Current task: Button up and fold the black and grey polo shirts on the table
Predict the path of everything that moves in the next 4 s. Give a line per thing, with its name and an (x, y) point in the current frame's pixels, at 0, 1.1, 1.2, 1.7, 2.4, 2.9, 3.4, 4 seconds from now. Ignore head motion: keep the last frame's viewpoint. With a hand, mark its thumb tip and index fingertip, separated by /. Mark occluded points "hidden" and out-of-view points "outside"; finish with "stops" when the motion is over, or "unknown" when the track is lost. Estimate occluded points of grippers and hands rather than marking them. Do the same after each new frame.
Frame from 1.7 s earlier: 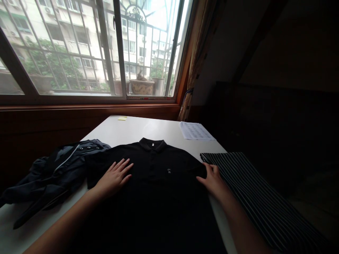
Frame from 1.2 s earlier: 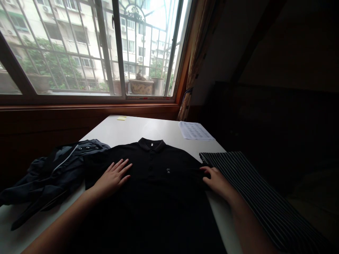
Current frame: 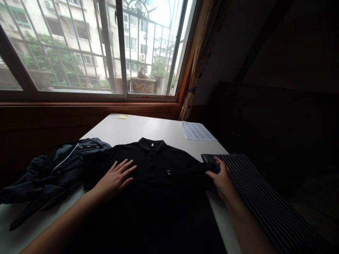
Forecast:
black polo shirt: (151, 193) (147, 186) stops
left hand: (133, 180)/(138, 167) (184, 161)/(186, 153) (183, 160)/(185, 153) (175, 151)/(176, 150) (167, 161)/(169, 153) (164, 163)/(170, 157) (179, 168)/(183, 160) (186, 166)/(188, 159)
right hand: (209, 171)/(215, 158) (199, 174)/(198, 156) (197, 175)/(194, 158) (200, 167)/(197, 159) (205, 194)/(203, 191) (203, 192)/(199, 190) (195, 198)/(189, 193) (194, 200)/(191, 196)

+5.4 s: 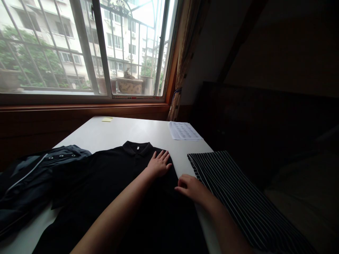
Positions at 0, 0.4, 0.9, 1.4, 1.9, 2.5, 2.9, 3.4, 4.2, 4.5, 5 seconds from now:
left hand: (172, 165)/(171, 155) (172, 164)/(170, 154) (170, 162)/(169, 154) (156, 172)/(156, 159) (154, 171)/(157, 161) (150, 167)/(155, 159) (155, 165)/(159, 158) (170, 156)/(166, 146) (167, 156)/(167, 147) (162, 167)/(161, 149) (153, 168)/(159, 153)
right hand: (177, 188)/(180, 188) (177, 197)/(182, 196) (178, 198)/(183, 196) (180, 193)/(184, 192) (183, 201)/(178, 197) (176, 202)/(172, 197) (179, 192)/(179, 189) (185, 202)/(183, 195) (187, 197)/(179, 188) (183, 194)/(182, 191) (180, 193)/(178, 191)

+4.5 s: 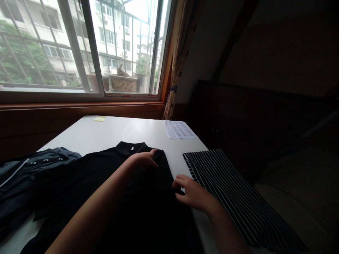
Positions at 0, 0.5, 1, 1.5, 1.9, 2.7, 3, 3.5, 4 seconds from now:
left hand: (157, 167)/(157, 149) (147, 170)/(154, 153) (163, 168)/(167, 159) (167, 168)/(168, 157) (165, 169)/(167, 160) (167, 166)/(166, 155) (167, 166)/(166, 154) (165, 165)/(165, 154) (118, 163)/(118, 154)
right hand: (178, 195)/(177, 193) (176, 195)/(174, 193) (174, 195)/(171, 195) (178, 202)/(176, 200) (164, 193)/(166, 195) (165, 187)/(168, 188) (166, 194)/(173, 198) (167, 197)/(175, 203) (167, 196)/(175, 203)

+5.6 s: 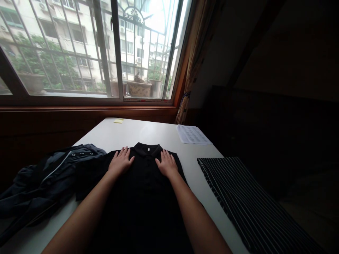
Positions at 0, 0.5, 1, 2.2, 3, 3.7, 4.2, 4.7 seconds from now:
left hand: (134, 157)/(130, 149) (134, 157)/(130, 149) (132, 157)/(131, 149) (135, 160)/(132, 151) (131, 159)/(129, 151) (127, 161)/(125, 152) (85, 164)/(79, 161) (111, 155)/(111, 154)

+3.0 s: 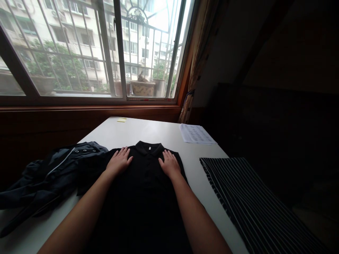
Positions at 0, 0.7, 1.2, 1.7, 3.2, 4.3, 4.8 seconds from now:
left hand: (132, 158)/(130, 150) (127, 159)/(126, 150) (87, 160)/(82, 158) (111, 152)/(111, 151) (88, 192)/(96, 187) (86, 195)/(92, 191) (95, 204)/(105, 192)
right hand: (160, 159)/(163, 152) (160, 158)/(163, 152) (160, 159)/(163, 152) (160, 159)/(163, 152) (120, 151)/(124, 144) (118, 153)/(117, 147) (108, 163)/(113, 153)

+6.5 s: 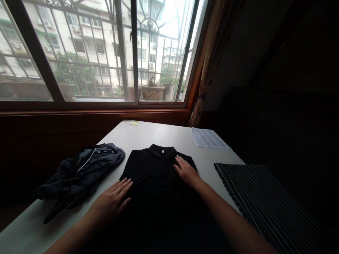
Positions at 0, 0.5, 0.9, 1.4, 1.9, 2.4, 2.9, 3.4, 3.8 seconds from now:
left hand: (129, 199)/(135, 183) (152, 163)/(152, 157) (152, 156)/(151, 150) (151, 156)/(150, 150) (151, 155)/(150, 150) (151, 153)/(150, 148) (151, 150)/(151, 146) (151, 149)/(152, 145) (150, 147)/(152, 143)
right hand: (175, 166)/(175, 158) (178, 165)/(180, 157) (177, 164)/(180, 156) (178, 162)/(180, 156) (179, 160)/(181, 154) (177, 156)/(180, 151) (176, 153)/(179, 148) stops

